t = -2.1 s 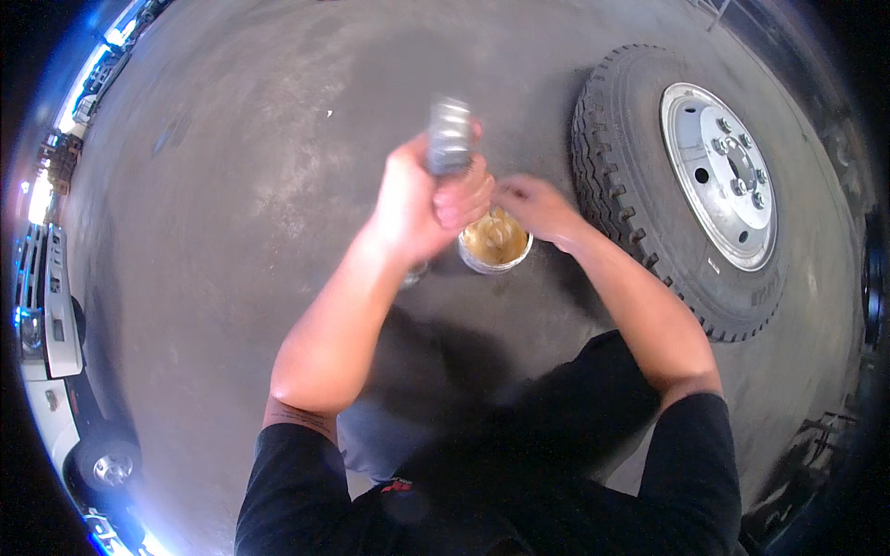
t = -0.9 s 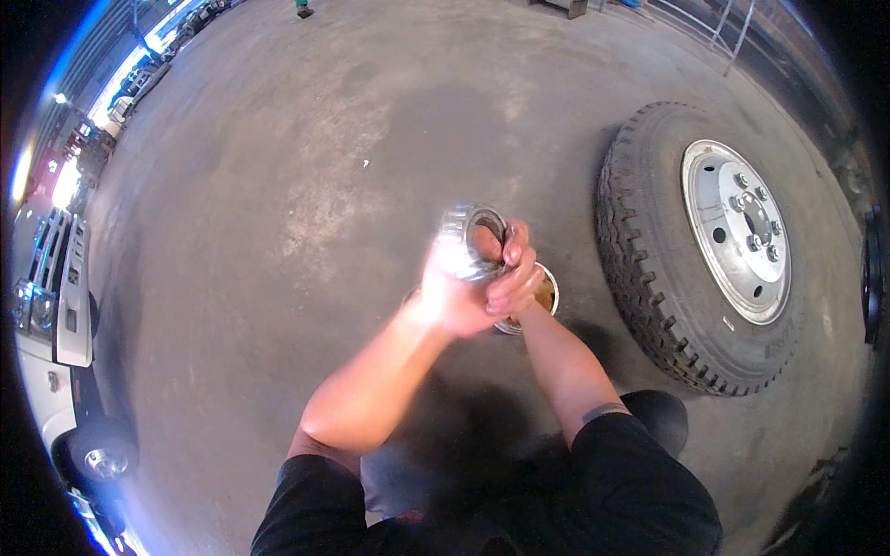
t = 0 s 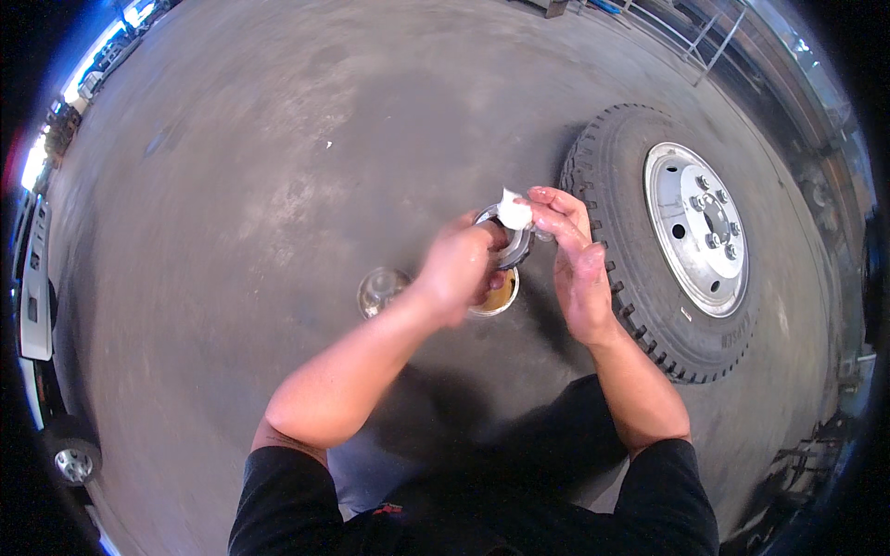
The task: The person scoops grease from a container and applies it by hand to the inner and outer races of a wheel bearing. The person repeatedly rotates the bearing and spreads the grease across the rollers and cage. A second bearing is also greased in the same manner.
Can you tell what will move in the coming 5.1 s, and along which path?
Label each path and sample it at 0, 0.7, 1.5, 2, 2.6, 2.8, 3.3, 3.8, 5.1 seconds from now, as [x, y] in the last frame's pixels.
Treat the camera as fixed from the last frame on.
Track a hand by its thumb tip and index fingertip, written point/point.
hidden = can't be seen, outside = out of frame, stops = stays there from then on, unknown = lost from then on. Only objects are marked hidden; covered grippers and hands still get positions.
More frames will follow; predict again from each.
steel tapered roller wheel bearing: [502, 236] [496, 222] [517, 258] [509, 247] [497, 281] [517, 272] [538, 259] [544, 281] [532, 270]
left hand: [498, 227]/[508, 226] [491, 219]/[499, 209] [510, 247]/[535, 239] [510, 251]/[513, 240] [501, 276]/[514, 250] [518, 267]/[522, 246] [541, 258]/[551, 239] [536, 277]/[551, 259] [526, 267]/[538, 255]
right hand: [590, 232]/[527, 207] [541, 258]/[550, 206] [618, 297]/[544, 226] [599, 234]/[545, 195] [594, 193]/[513, 181] [645, 214]/[545, 164] [628, 213]/[532, 179] [597, 184]/[531, 185] [635, 185]/[528, 155]

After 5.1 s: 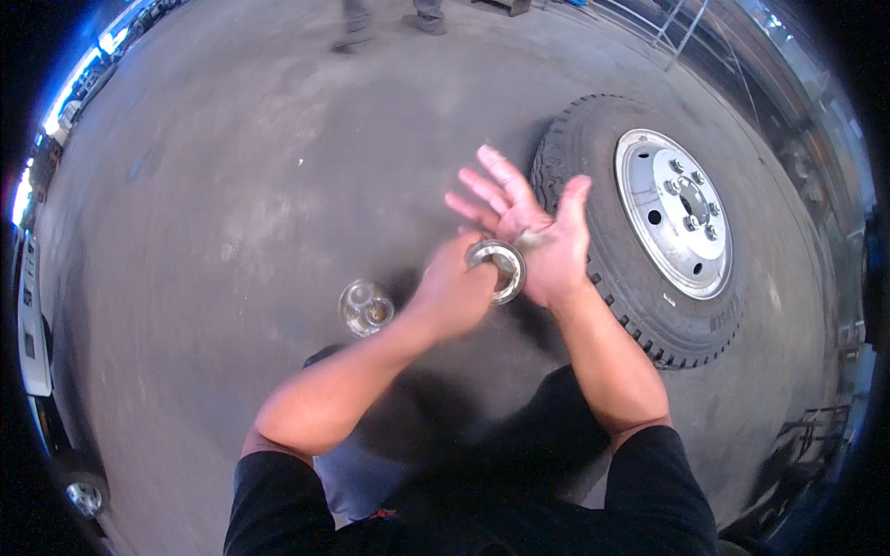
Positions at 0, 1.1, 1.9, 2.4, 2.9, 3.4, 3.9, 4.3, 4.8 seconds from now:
steel tapered roller wheel bearing: [495, 271] [470, 262] [472, 279] [499, 276] [485, 251] [489, 263] [483, 262] [488, 281] [477, 267]
left hand: [487, 268]/[500, 255] [469, 258]/[484, 248] [484, 277]/[495, 255] [496, 276]/[500, 250] [485, 259]/[496, 235] [493, 260]/[498, 243] [487, 265]/[494, 254] [496, 283]/[503, 277] [476, 292]/[480, 287]
right hand: [590, 175]/[480, 157] [566, 193]/[469, 169] [504, 181]/[449, 214] [558, 198]/[464, 187] [568, 206]/[489, 179] [567, 174]/[473, 167] [524, 235]/[480, 228] [528, 249]/[488, 273] [483, 268]/[487, 286]

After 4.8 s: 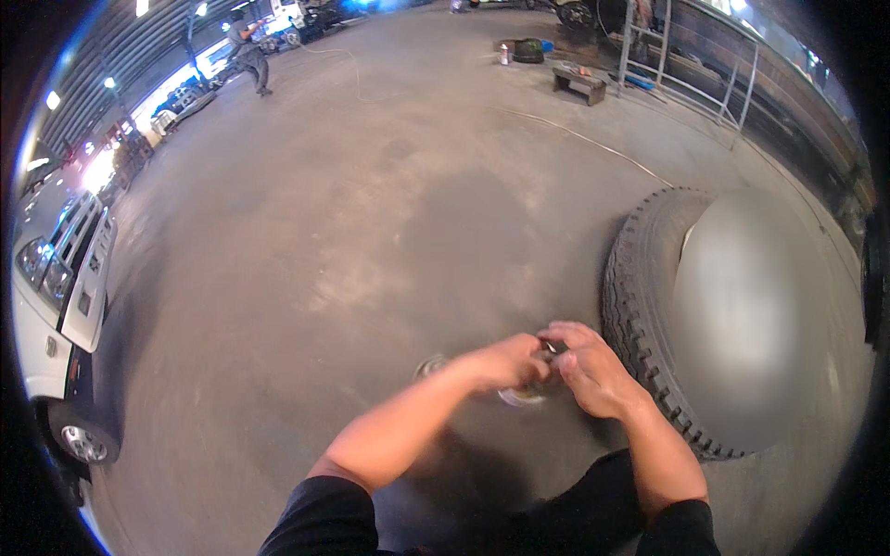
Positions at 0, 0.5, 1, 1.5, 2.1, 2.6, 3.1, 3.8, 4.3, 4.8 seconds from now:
steel tapered roller wheel bearing: [548, 356] [530, 327] [522, 334] [542, 335] [562, 340] [572, 377] [567, 351] [547, 336] [560, 349] [563, 341]
left hand: [544, 376]/[548, 373] [536, 333]/[546, 341] [537, 334]/[543, 339] [536, 326]/[547, 329] [561, 341]/[563, 332] [569, 379]/[574, 359] [565, 354]/[574, 350] [548, 337]/[556, 335] [558, 359]/[563, 339] [561, 340]/[569, 322]
right hand: [552, 356]/[554, 373] [694, 317]/[617, 286] [635, 338]/[586, 290] [568, 378]/[557, 303] [622, 319]/[594, 287] [589, 288]/[562, 302] [637, 297]/[567, 274] [629, 315]/[560, 285] [606, 288]/[551, 294] [641, 290]/[573, 262]

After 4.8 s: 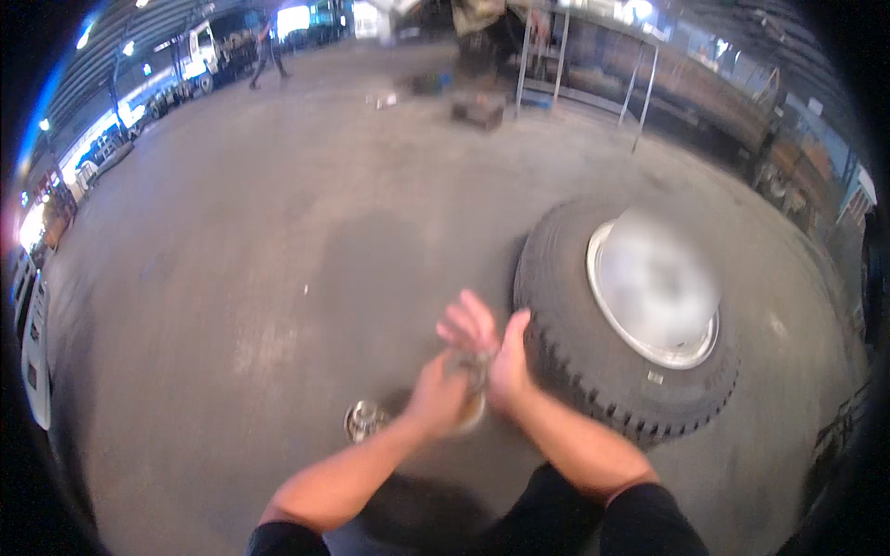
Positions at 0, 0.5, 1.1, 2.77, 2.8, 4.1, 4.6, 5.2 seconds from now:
steel tapered roller wheel bearing: [469, 370] [459, 370] [466, 373] [474, 381] [477, 380] [466, 384] [464, 394] [449, 368]
left hand: [466, 370]/[472, 351] [459, 371]/[467, 352] [460, 373]/[467, 361] [471, 382]/[473, 374] [475, 384]/[476, 375] [473, 400]/[480, 380] [472, 406]/[482, 376] [447, 361]/[458, 371]
right hand: [535, 309]/[465, 293] [536, 324]/[463, 304] [525, 304]/[451, 306] [513, 317]/[450, 320] [500, 320]/[448, 326] [463, 389]/[461, 388] [468, 394]/[468, 393] [480, 405]/[456, 346]

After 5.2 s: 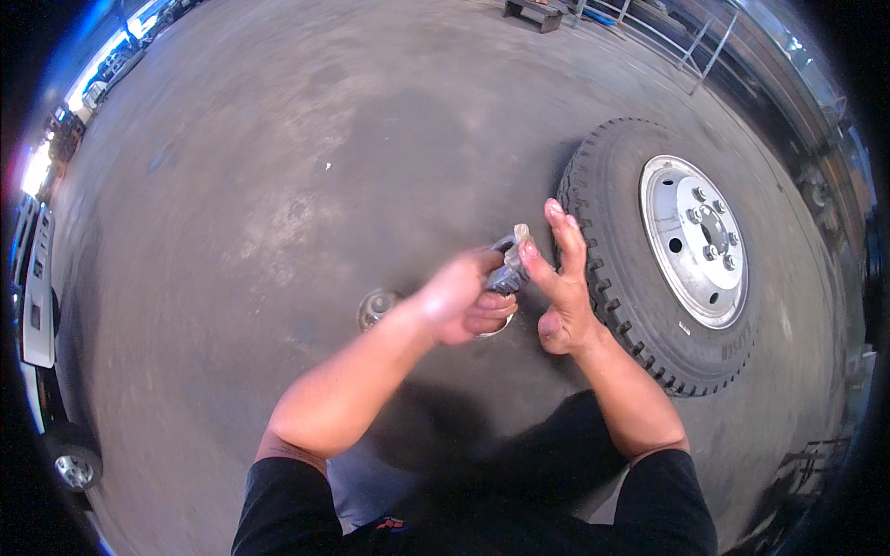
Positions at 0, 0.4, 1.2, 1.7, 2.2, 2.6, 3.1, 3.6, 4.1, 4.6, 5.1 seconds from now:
steel tapered roller wheel bearing: [506, 265] [524, 272] [520, 282] [525, 278] [519, 278] [522, 274] [507, 262] [474, 231] [494, 246] [509, 305] [519, 256]
left hand: [504, 257]/[518, 271] [518, 268]/[515, 253] [520, 277]/[531, 264] [522, 284]/[524, 260] [510, 273]/[520, 261] [524, 275]/[536, 264] [507, 256]/[511, 266] [475, 236]/[475, 228] [489, 249]/[491, 239] [515, 315]/[521, 306] [524, 235]/[535, 264]
right hand: [547, 317]/[523, 240] [614, 249]/[568, 204] [616, 228]/[527, 181] [587, 220]/[533, 198] [621, 212]/[530, 185] [597, 215]/[507, 207] [619, 224]/[531, 261] [510, 354]/[496, 302] [519, 282]/[513, 268] [536, 302]/[520, 301] [593, 220]/[521, 221]

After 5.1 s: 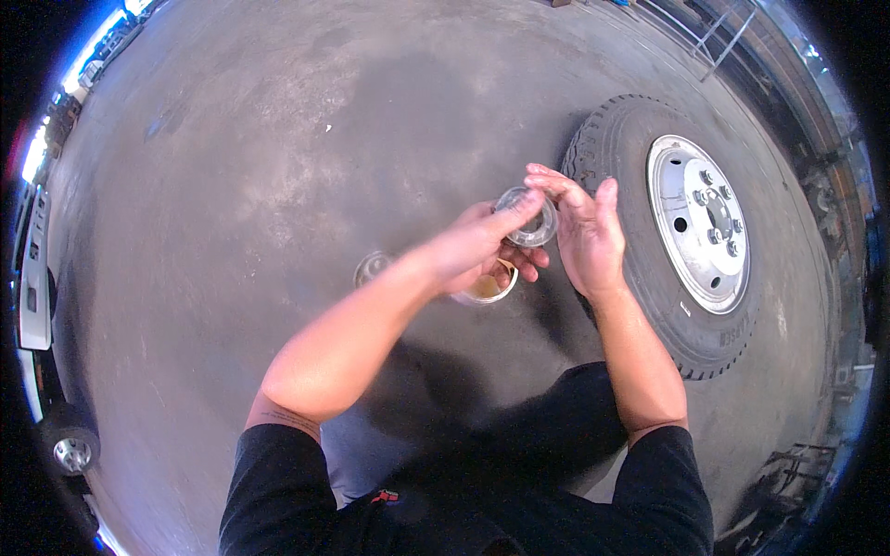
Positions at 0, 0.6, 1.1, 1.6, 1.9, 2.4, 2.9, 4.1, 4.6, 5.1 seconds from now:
steel tapered roller wheel bearing: [526, 217] [529, 231] [499, 187] [459, 172] [458, 163] [461, 164] [422, 219] [445, 210] [455, 213] [481, 237]
left hand: [533, 194]/[541, 227] [476, 156]/[546, 230] [457, 149]/[515, 188] [490, 168]/[469, 162] [458, 142]/[469, 154] [424, 136]/[480, 142] [386, 134]/[517, 140] [413, 148]/[473, 173] [398, 153]/[478, 171] [445, 152]/[524, 213]
right hand: [605, 184]/[529, 182] [586, 191]/[502, 238] [612, 195]/[532, 189] [594, 192]/[511, 192] [532, 227]/[517, 206] [510, 323]/[505, 279] [485, 303]/[497, 287] [493, 322]/[498, 292] [580, 244]/[530, 171] [567, 279]/[479, 202]

